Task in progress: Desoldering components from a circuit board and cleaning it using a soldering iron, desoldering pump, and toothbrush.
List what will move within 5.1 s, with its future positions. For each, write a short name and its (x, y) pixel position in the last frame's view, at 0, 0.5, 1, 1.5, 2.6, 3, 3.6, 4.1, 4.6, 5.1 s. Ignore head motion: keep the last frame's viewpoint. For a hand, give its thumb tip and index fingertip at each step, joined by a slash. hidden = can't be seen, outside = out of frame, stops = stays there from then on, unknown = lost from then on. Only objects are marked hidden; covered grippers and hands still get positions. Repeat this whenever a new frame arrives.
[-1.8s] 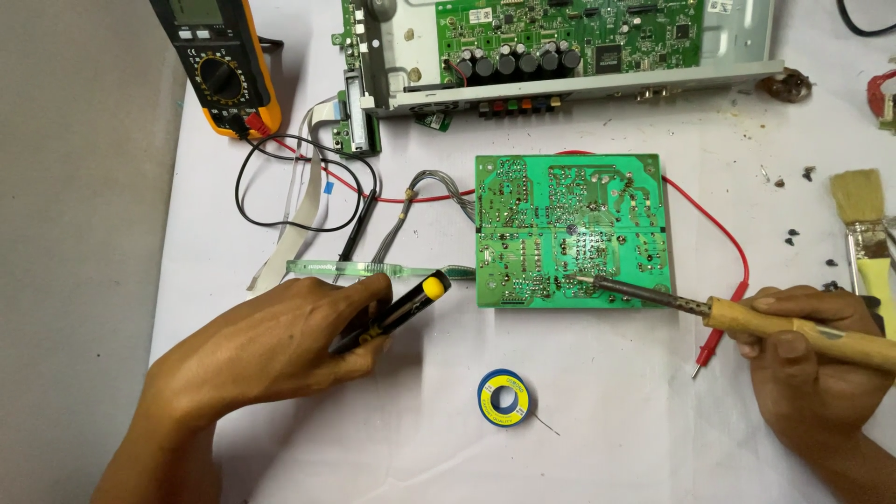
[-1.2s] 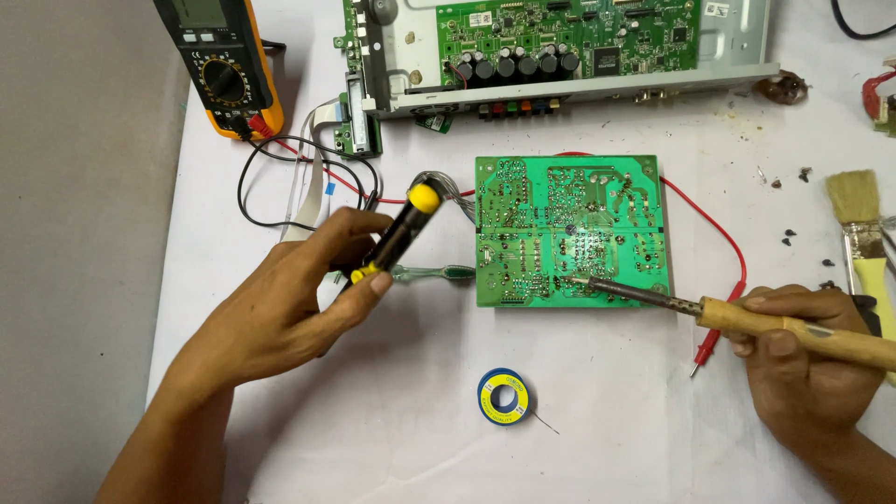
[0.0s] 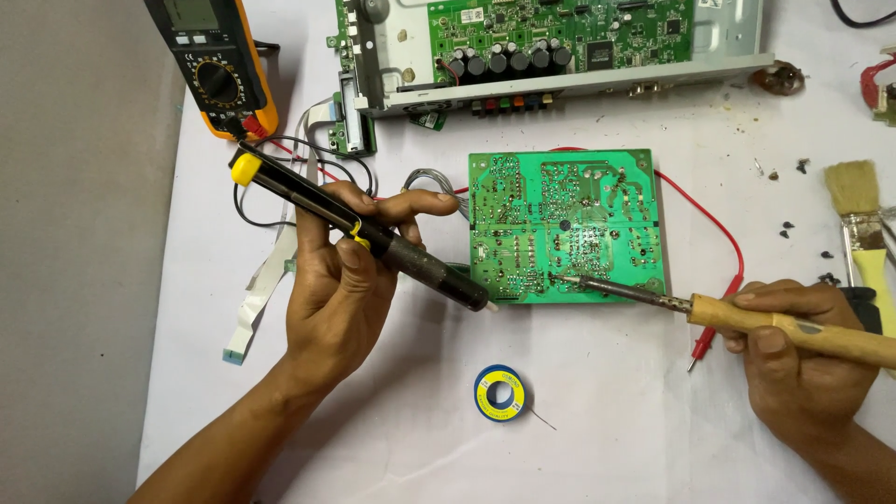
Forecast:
black and yellow desoldering pump: (372, 237) (395, 240) (429, 244) (447, 250) (450, 263) (179, 207) (219, 257) (311, 262) (395, 240) (415, 229)
left hand: (350, 240)/(366, 222) (389, 246)/(386, 231) (429, 260)/(424, 236) (452, 268)/(445, 247) (463, 283)/(452, 260) (33, 226)/(202, 262) (63, 280)/(246, 314) (281, 268)/(329, 288) (406, 247)/(398, 225) (433, 254)/(426, 212)
right hand: (760, 326)/(748, 304) (765, 330)/(752, 306) (766, 331)/(751, 307) (763, 332)/(748, 308) (766, 330)/(756, 307) (779, 332)/(761, 305) (764, 328)/(749, 305) stops

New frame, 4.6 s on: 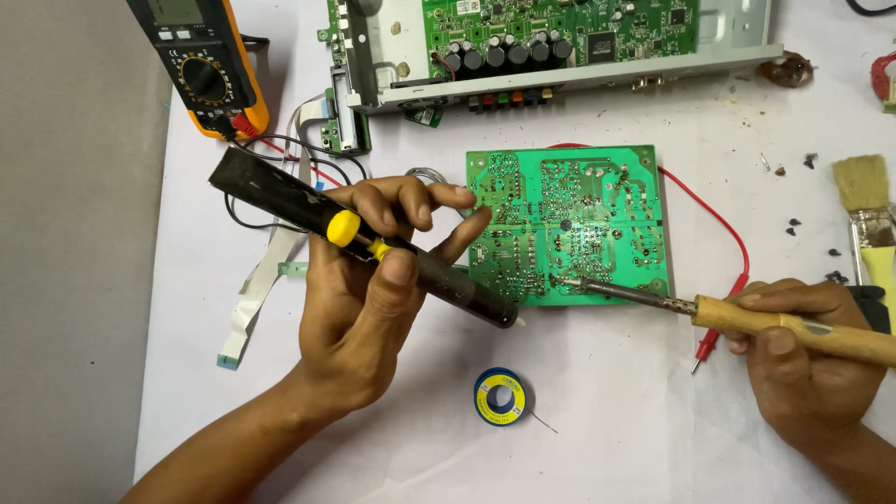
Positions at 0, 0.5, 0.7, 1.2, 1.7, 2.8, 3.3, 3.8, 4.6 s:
soldering iron with wooden handle: (728, 316) (728, 317) (727, 318) (728, 318) (728, 318) (843, 258) (861, 246) (869, 247) outside
black and yellow desoldering pump: (385, 252) (408, 236) (427, 247) (442, 259) (446, 264) (325, 259) (345, 255) stops
green circuit board: (566, 225) (566, 225) (566, 225) (566, 225) (566, 225) (566, 225) (566, 225) (573, 229) (580, 144)
left hand: (398, 256)/(390, 232) (428, 260)/(421, 214) (448, 268)/(441, 231) (466, 280)/(453, 244) (471, 287)/(461, 253) (360, 239)/(322, 141) (469, 322)/(470, 275) (479, 291)/(479, 291) (459, 129)/(458, 118)
right hand: (770, 329)/(756, 306) (770, 330)/(756, 307) (771, 330)/(755, 308) (769, 331)/(756, 304) (771, 329)/(753, 307) outside/(877, 258) outside/(892, 250) outside outside

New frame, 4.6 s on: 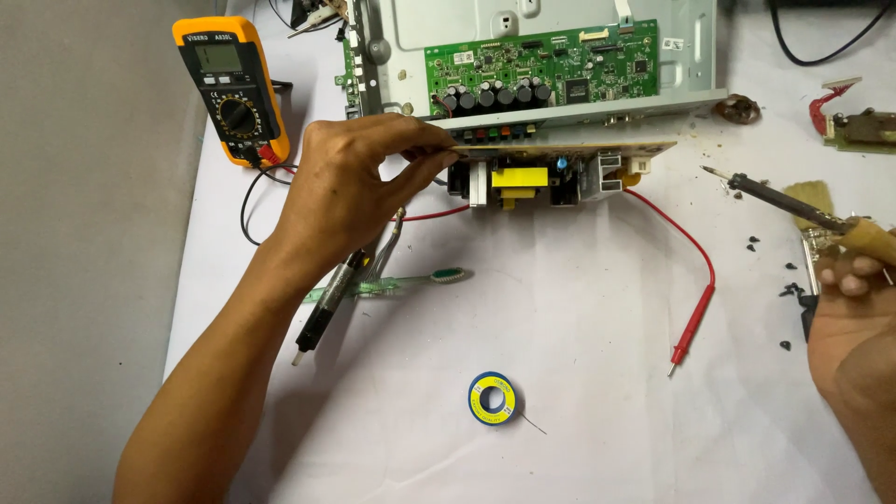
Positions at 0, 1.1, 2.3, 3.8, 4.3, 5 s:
soldering iron with wooden handle: (868, 241) (864, 241) (859, 243) (852, 244) stops
green circuit board: (557, 168) (556, 212) (558, 199) (557, 221) (556, 221) (553, 239)
left hand: (454, 154)/(454, 145) (457, 241)/(459, 228) (452, 202)/(452, 190) (450, 255)/(470, 246) (450, 251)/(462, 242) (453, 282)/(465, 271)

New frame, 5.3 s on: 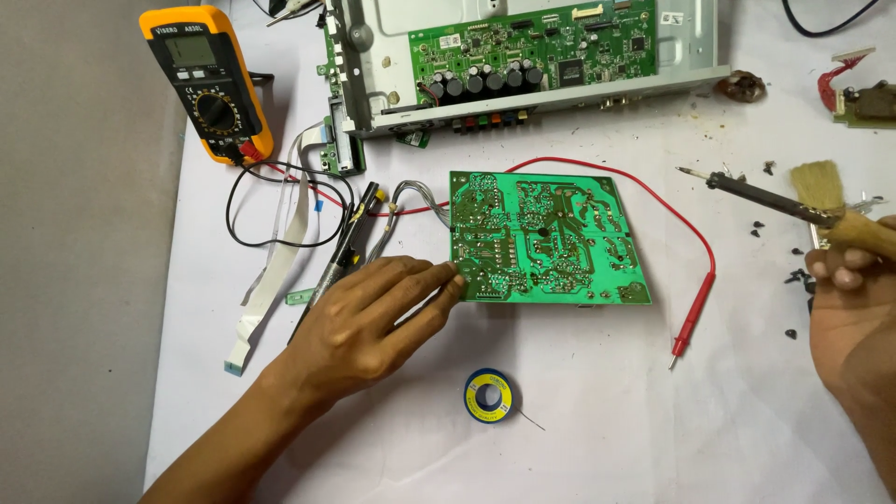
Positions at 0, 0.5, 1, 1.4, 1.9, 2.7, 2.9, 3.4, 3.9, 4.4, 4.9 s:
soldering iron with wooden handle: (857, 231) (855, 233) (839, 253) (787, 275) (793, 269) (753, 296) (767, 290) (743, 295) (745, 260) (721, 256) (687, 298)
black and yellow desoldering pump: (335, 262) (335, 262) (343, 257) (345, 252) (316, 266) (381, 271) (373, 243) (350, 204) (346, 199) (340, 198) (334, 216)
left hand: (442, 298)/(456, 286) (468, 319)/(464, 327) (374, 268)/(336, 274) (356, 264)/(331, 251) (326, 286)/(317, 254) (379, 285)/(378, 269) (363, 251)/(373, 229) (337, 213)/(339, 190) (335, 204)/(334, 189) (328, 203)/(314, 181) (336, 228)/(305, 191)
right hand: outside/(883, 233) outside/(882, 236) (886, 263)/(865, 252) (853, 274)/(812, 271) (856, 266)/(819, 264) (808, 286)/(774, 286) (796, 277)/(787, 277) (804, 288)/(767, 288) (786, 257)/(766, 250) (791, 249)/(753, 247) (738, 313)/(722, 292)

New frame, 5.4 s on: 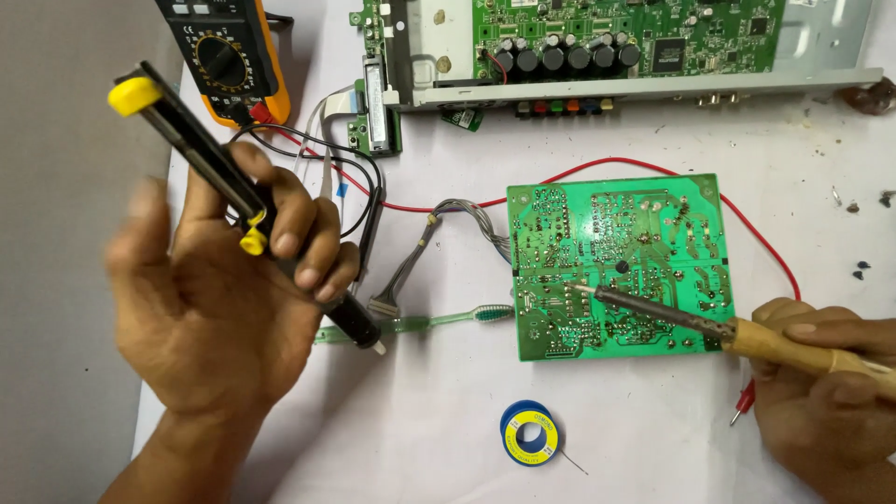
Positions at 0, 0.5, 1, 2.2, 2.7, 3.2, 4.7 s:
soldering iron with wooden handle: (767, 346) (760, 346) (748, 343) (744, 349) (741, 348) (739, 345) (724, 338)
black and yellow desoldering pump: (262, 221) (216, 280) (333, 248) (379, 269) (393, 272) (392, 272) (400, 292)
left hand: (147, 192)/(264, 181) (215, 288)/(223, 281) (329, 237)/(309, 196) (376, 281)/(347, 250) (394, 286)/(363, 255) (393, 288)/(363, 254) (406, 307)/(375, 276)
right hand: (851, 394)/(799, 342) (844, 392)/(787, 337) (824, 381)/(769, 335) (807, 378)/(770, 340) (809, 377)/(775, 340) (806, 373)/(772, 337) (780, 353)/(752, 328)

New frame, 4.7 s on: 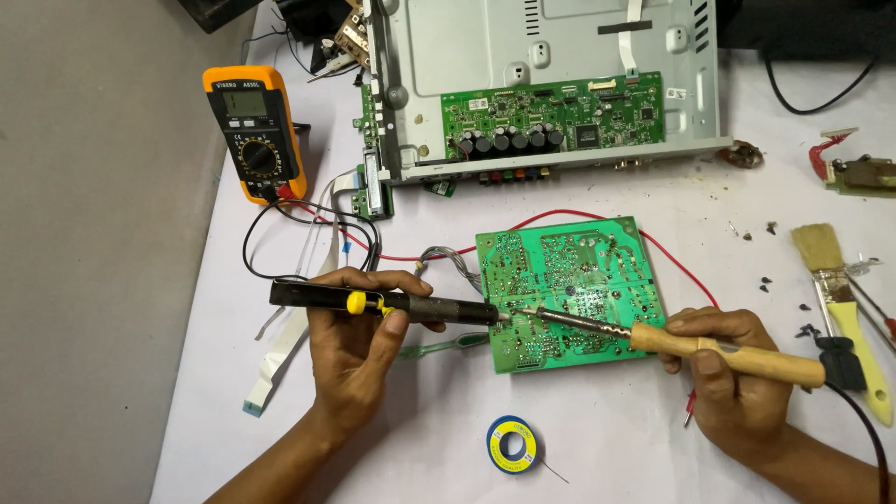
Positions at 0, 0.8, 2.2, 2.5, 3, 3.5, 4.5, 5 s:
soldering iron with wooden handle: (662, 342) (662, 343) (662, 343) (663, 343) (662, 343) (661, 343) (682, 333) (708, 372)
black and yellow desoldering pump: (392, 304) (394, 300) (393, 298) (395, 301) (407, 314) (409, 316) (349, 289) (382, 287)
left hand: (397, 315)/(373, 291) (398, 313)/(374, 289) (397, 311)/(358, 289) (399, 313)/(359, 294) (419, 330)/(375, 310) (424, 332)/(379, 314) (327, 290)/(297, 256) (370, 284)/(341, 243)
right hand: (703, 347)/(683, 332) (703, 351)/(686, 331) (707, 355)/(685, 333) (708, 357)/(685, 333) (705, 353)/(683, 331) (703, 352)/(683, 332) (737, 342)/(709, 320) (761, 395)/(744, 364)

